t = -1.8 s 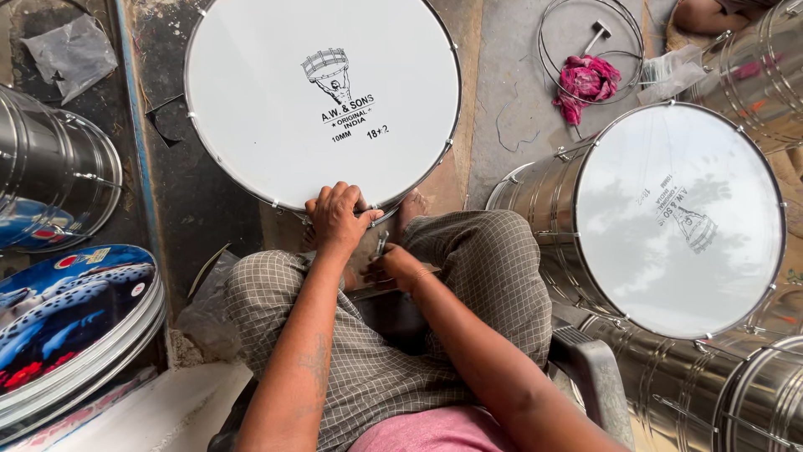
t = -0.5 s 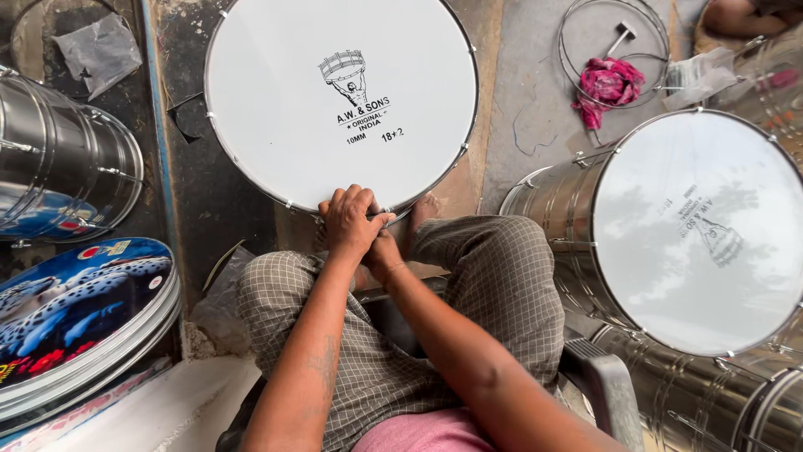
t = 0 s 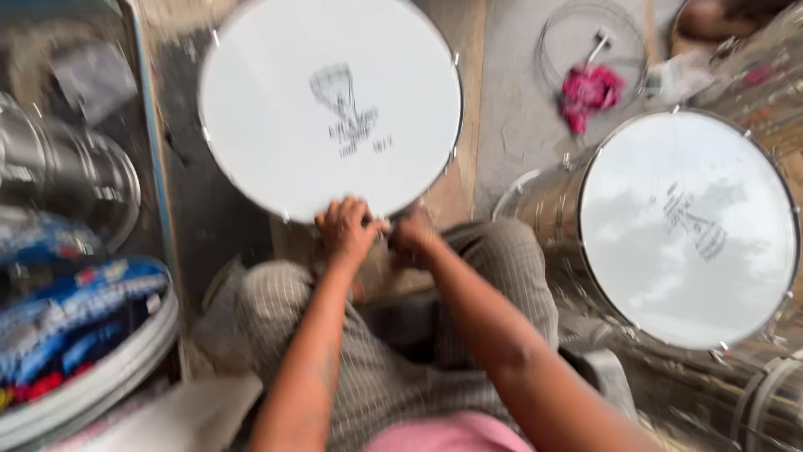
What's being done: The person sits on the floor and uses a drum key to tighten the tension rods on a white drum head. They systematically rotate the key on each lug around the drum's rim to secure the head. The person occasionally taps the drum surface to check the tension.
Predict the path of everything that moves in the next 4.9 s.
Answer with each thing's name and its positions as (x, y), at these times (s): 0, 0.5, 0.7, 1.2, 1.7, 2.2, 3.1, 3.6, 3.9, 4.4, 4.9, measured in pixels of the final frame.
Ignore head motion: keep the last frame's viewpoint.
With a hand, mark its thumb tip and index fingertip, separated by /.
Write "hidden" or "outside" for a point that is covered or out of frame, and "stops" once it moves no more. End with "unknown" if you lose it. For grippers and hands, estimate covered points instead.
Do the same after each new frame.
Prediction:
small metal drum key wrench: (386, 230) (377, 244) (382, 244) (394, 245) (435, 219) (462, 156) (375, 246) (380, 238) (383, 246) (357, 244) (378, 236)
left hand: (389, 224)/(366, 216) (387, 225)/(365, 220) (387, 225)/(366, 219) (384, 225)/(365, 216) (290, 179)/(223, 167) (284, 199)/(291, 219) (358, 233)/(352, 211) (344, 221)/(344, 211) (358, 220)/(347, 209) (367, 227)/(354, 216) (367, 228)/(354, 218)
right hand: (386, 237)/(388, 242) (357, 245)/(353, 244) (363, 227)/(355, 224) (385, 264)/(391, 272) (421, 218)/(418, 230) (449, 156)/(446, 164) (377, 234)/(380, 240) (376, 238)/(377, 245) (381, 238)/(385, 246) (346, 256)/(344, 253) (396, 245)/(393, 239)

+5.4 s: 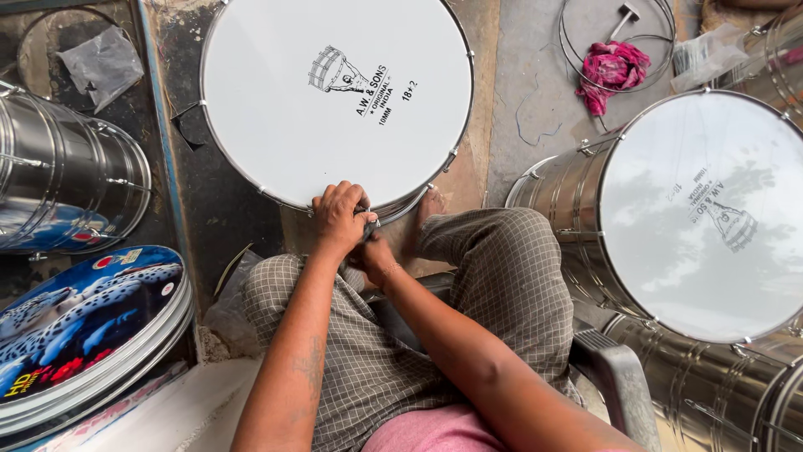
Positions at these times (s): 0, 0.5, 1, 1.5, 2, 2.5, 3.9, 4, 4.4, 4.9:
small metal drum key wrench: (370, 231) (369, 229) (370, 231) (370, 227) (387, 224) (371, 227) (372, 226) (371, 226) (386, 221) (372, 226)
right hand: (352, 239)/(354, 232) (350, 228)/(354, 221) (350, 239)/(356, 233) (348, 224)/(350, 221) (396, 239)/(402, 237) (351, 221)/(347, 219) (351, 227)/(345, 226) (355, 223)/(347, 222) (393, 234)/(398, 237) (349, 228)/(348, 220)

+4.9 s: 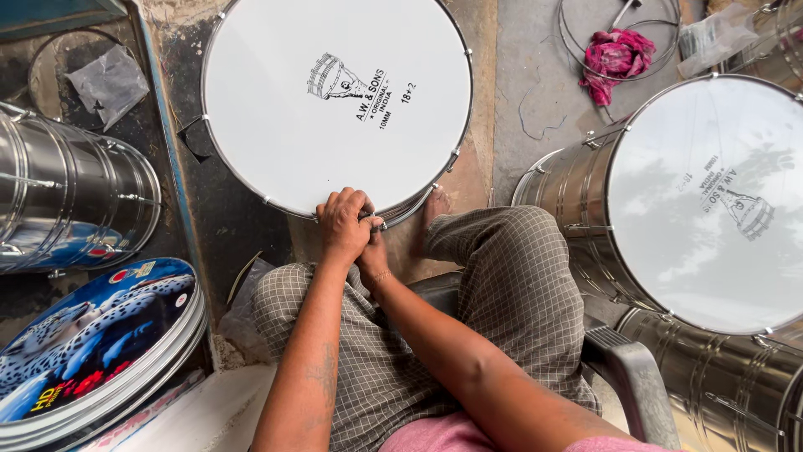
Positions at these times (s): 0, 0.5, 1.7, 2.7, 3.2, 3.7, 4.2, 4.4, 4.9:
small metal drum key wrench: (378, 230) (380, 232) (392, 226) (396, 227) (380, 229) (396, 236) (382, 226) (382, 232) (383, 242)
right hand: (354, 232)/(354, 225) (373, 231)/(367, 233) (400, 239)/(399, 239) (399, 235)/(403, 245) (359, 230)/(357, 227) (397, 252)/(401, 261) (357, 228)/(358, 224) (379, 236)/(378, 233) (378, 255)/(375, 257)

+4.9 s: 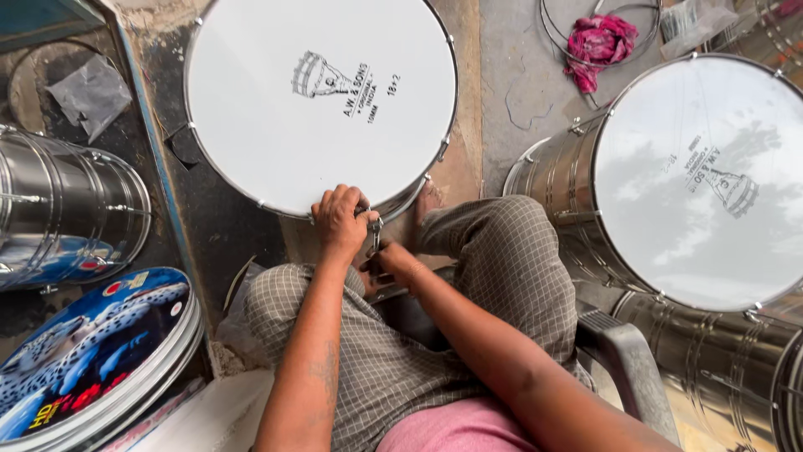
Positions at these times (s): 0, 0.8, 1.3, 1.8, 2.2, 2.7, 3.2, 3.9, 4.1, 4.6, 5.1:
small metal drum key wrench: (375, 240) (384, 232) (373, 230) (387, 234) (374, 229) (382, 226) (375, 228) (387, 218) (386, 238) (377, 220) (390, 223)
right hand: (371, 253)/(368, 255) (387, 250)/(387, 257) (353, 238)/(357, 228) (394, 245)/(397, 250) (355, 244)/(356, 239) (385, 228)/(389, 243) (358, 245)/(355, 242) (391, 226)/(390, 231) (381, 255)/(378, 258) (352, 219)/(347, 218) (394, 223)/(402, 236)

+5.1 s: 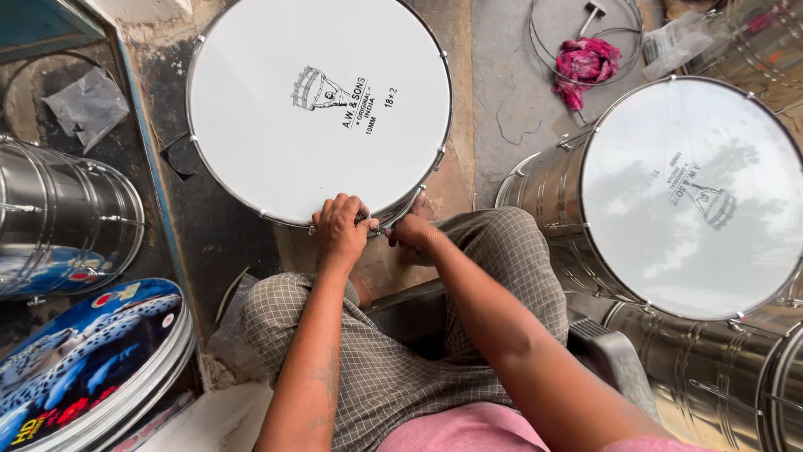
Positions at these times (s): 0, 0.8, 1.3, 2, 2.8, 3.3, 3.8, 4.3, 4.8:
steel drum with white head: (320, 105) (319, 101) (320, 99) (318, 103) (319, 104) (323, 129) (320, 112) (324, 113) (325, 106)
small metal drum key wrench: (384, 232) (372, 229) (383, 227) (371, 233) (380, 225) (420, 222) (421, 182) (461, 114) (373, 249)
left hand: (377, 222)/(362, 216) (377, 217)/(361, 212) (376, 217)/(360, 211) (376, 218)/(362, 212) (378, 218)/(362, 211) (386, 235)/(358, 185) (229, 186)/(229, 195) (329, 216)/(319, 230) (374, 225)/(359, 212)
right hand: (388, 232)/(396, 245) (346, 232)/(347, 226) (389, 230)/(393, 234) (354, 238)/(350, 236) (390, 225)/(399, 230) (413, 227)/(414, 230) (401, 194)/(409, 190) (450, 126)/(452, 129) (369, 265)/(366, 264)

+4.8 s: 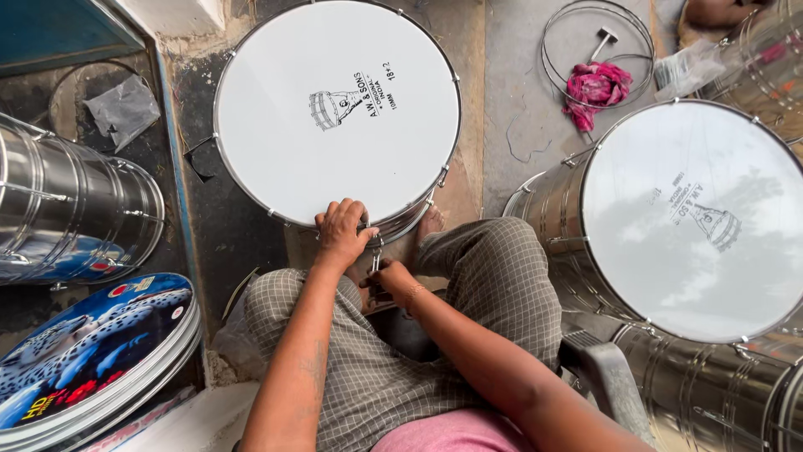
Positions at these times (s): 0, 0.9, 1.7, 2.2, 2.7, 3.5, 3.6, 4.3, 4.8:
small metal drum key wrench: (376, 257) (386, 240) (377, 245) (391, 237) (376, 242) (374, 246) (376, 245) (390, 262) (377, 242)
right hand: (371, 272)/(369, 271) (395, 242)/(396, 240) (358, 250)/(359, 242) (400, 248)/(398, 246) (349, 246)/(350, 243) (355, 263)/(354, 260) (357, 244)/(349, 245) (384, 272)/(381, 274) (354, 242)/(351, 240)

